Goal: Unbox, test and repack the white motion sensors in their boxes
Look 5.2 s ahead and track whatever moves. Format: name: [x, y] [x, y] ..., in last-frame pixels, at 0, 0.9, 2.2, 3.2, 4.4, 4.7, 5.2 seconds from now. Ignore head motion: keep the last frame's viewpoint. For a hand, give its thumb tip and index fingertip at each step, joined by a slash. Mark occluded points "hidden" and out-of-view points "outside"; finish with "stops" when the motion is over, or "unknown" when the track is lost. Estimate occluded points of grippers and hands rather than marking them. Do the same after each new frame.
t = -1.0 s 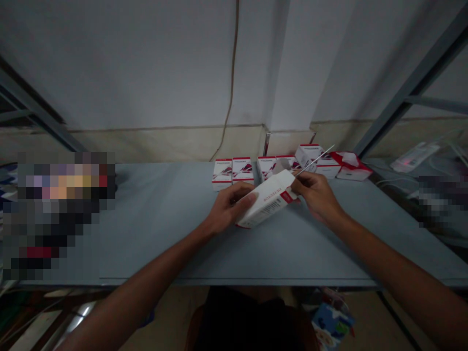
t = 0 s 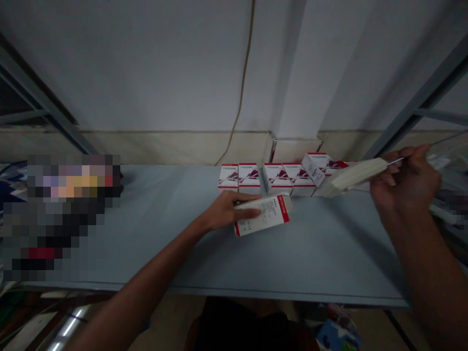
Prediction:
white motion sensor with antenna: hidden [262, 183] [258, 182] [246, 187] [279, 206] [301, 229] [306, 191]
left hand: [260, 212]/[263, 196] [250, 195]/[254, 176] [245, 201]/[256, 191] [228, 169]/[239, 159] [275, 226]/[261, 172] [292, 256]/[294, 203] [275, 226]/[274, 195]

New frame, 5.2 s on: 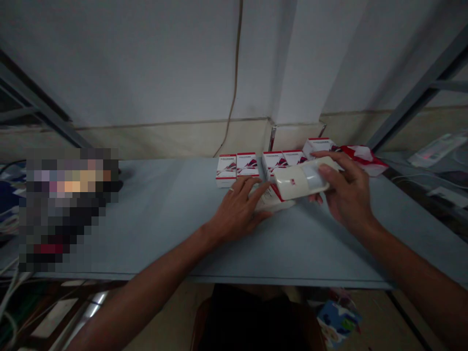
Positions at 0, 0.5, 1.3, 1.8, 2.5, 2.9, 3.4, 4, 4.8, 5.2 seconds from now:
red and white sensor box: [266, 198] [265, 191] [266, 187] [271, 190] [279, 198] [277, 195] [266, 197] [290, 150] [300, 153] [301, 155]
white motion sensor with antenna: [306, 178] [308, 177] [293, 174] [288, 181] hidden hidden hidden hidden hidden hidden
left hand: [273, 215]/[272, 184] [265, 208]/[267, 180] [264, 206]/[266, 175] [268, 209]/[270, 174] [271, 217]/[277, 178] [270, 214]/[272, 179] [273, 210]/[260, 173] [258, 188]/[256, 166] [250, 192]/[258, 185] [235, 183]/[236, 164]
right hand: [313, 169]/[312, 159] [311, 165]/[311, 161] [312, 171]/[310, 149] [309, 190]/[294, 178] [294, 213]/[300, 182] [289, 208]/[283, 182] [268, 232]/[280, 176] [295, 176]/[298, 149] [310, 168]/[303, 154] [307, 168]/[302, 155]

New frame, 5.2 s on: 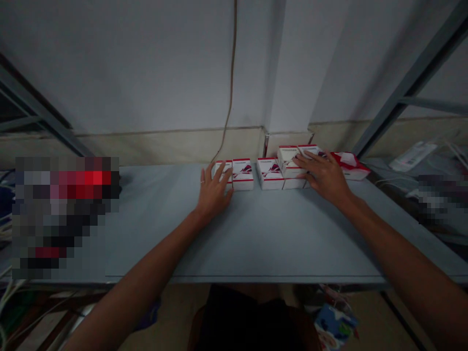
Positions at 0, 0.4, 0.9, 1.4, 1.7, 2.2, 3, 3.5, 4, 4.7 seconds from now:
red and white sensor box: [291, 161] [290, 158] [271, 155] [270, 158] [268, 162] [266, 158] stops
red and white sensor box: [243, 174] [243, 172] [247, 192] [250, 205] [252, 206] [261, 198] [250, 191] stops
left hand: [231, 188]/[232, 170] [236, 191]/[241, 174] [249, 201]/[250, 197] [249, 204]/[255, 195] [262, 220]/[260, 187] [268, 231]/[272, 194] [263, 215]/[253, 176] [259, 208]/[249, 173] [249, 199]/[246, 175] [247, 199]/[249, 178]
right hand: [298, 173]/[292, 161] [298, 173]/[290, 161] [285, 172]/[276, 156] [284, 170]/[274, 158] [279, 173]/[271, 160] [261, 202]/[257, 175] [270, 205]/[261, 184] [282, 194]/[267, 183] [274, 188]/[272, 193] [266, 195]/[266, 184]

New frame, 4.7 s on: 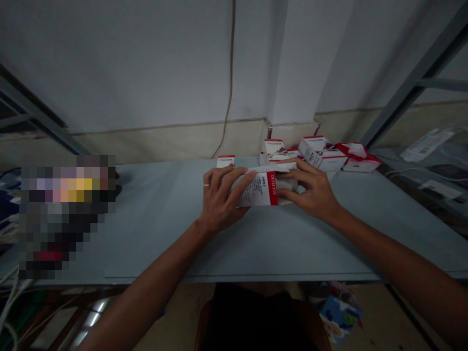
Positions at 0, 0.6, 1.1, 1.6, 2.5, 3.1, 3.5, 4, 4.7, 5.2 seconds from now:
red and white sensor box: [258, 188] [253, 183] [236, 168] [247, 174] [255, 185] [251, 178] [252, 178] [253, 193] [258, 203] [256, 196]
white motion sensor with antenna: hidden hidden hidden hidden hidden [279, 164] [277, 165] [308, 150] [280, 168] [275, 169]
clear plastic bag: hidden hidden hidden hidden hidden [287, 160] [284, 161] [314, 148] [285, 165] [280, 167]
small white plastic bracket: hidden [278, 175] [280, 179] [283, 222] stops
left hand: [252, 195]/[253, 173] [255, 194]/[247, 168] [248, 185]/[221, 153] [245, 184]/[236, 158] [251, 194]/[259, 169] [257, 196]/[248, 161] [259, 196]/[247, 162] [252, 209]/[255, 181] [258, 217]/[262, 189] [256, 196]/[252, 181]
right hand: [272, 191]/[272, 180] [279, 182]/[281, 175] [284, 182]/[285, 178] [288, 175]/[281, 167] [275, 183]/[274, 186] [307, 155]/[305, 160] [290, 166]/[297, 171] [333, 140]/[339, 147] [303, 160]/[309, 168] [298, 163]/[304, 167]

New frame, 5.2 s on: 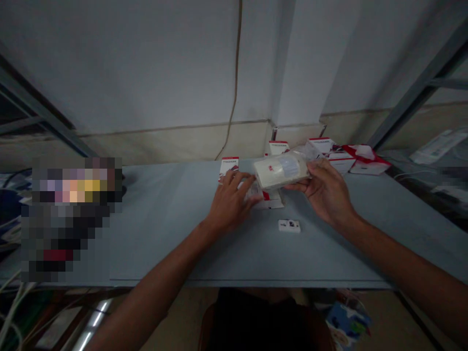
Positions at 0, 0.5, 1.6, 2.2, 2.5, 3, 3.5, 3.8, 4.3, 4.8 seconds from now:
red and white sensor box: [262, 198] [252, 196] stops
white motion sensor with antenna: [282, 171] [272, 182] [303, 176] [277, 177] [267, 174] [243, 161] [230, 156] [233, 161] [237, 164] [264, 175]
clear plastic bag: [287, 168] [270, 186] [250, 232] stops
left hand: [261, 197]/[257, 182] [255, 177]/[246, 189] [231, 203]/[222, 190] [260, 190]/[263, 164] [255, 192]/[252, 161] [218, 174]/[217, 145] [219, 165]/[218, 148] [212, 159]/[220, 142] [213, 150]/[231, 180] [252, 176]/[254, 181]
right hand: [305, 164]/[311, 168] [302, 169]/[285, 169] [320, 159]/[311, 164] [307, 169]/[300, 175] [303, 173]/[299, 187] [429, 132]/[416, 153] [430, 144]/[401, 162] [420, 145]/[398, 160] [399, 142]/[379, 156] [333, 155]/[311, 153]

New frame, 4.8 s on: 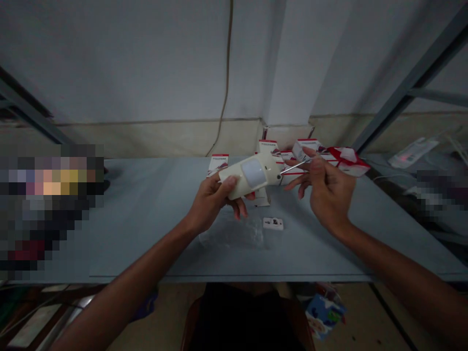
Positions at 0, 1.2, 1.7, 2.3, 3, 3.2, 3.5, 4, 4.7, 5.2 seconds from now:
red and white sensor box: [251, 200] [237, 187] [232, 185] [217, 193] stops
white motion sensor with antenna: [249, 175] [278, 190] [262, 178] [292, 188] [287, 216] [283, 212] [276, 202] [258, 195] [254, 202] [258, 207]
clear plastic bag: [234, 233] [234, 233] [234, 233] [242, 230] [244, 235] [246, 231] [245, 224] [249, 202] [253, 200] [258, 202]
left hand: [235, 175]/[240, 179] [244, 200]/[257, 186] [247, 195]/[249, 164] [255, 227]/[261, 202] [257, 225]/[254, 226] [261, 221]/[262, 220] [260, 207]/[261, 203] [264, 218]/[255, 173] [268, 222]/[259, 181] [271, 241]/[247, 164]
right hand: [315, 157]/[296, 154] [282, 173]/[280, 175] [280, 180]/[285, 167] [307, 165]/[298, 170] [289, 184]/[281, 192] [289, 183]/[281, 190] [290, 181]/[278, 185] [279, 210]/[277, 169] [265, 213]/[264, 187] [272, 201]/[274, 200]

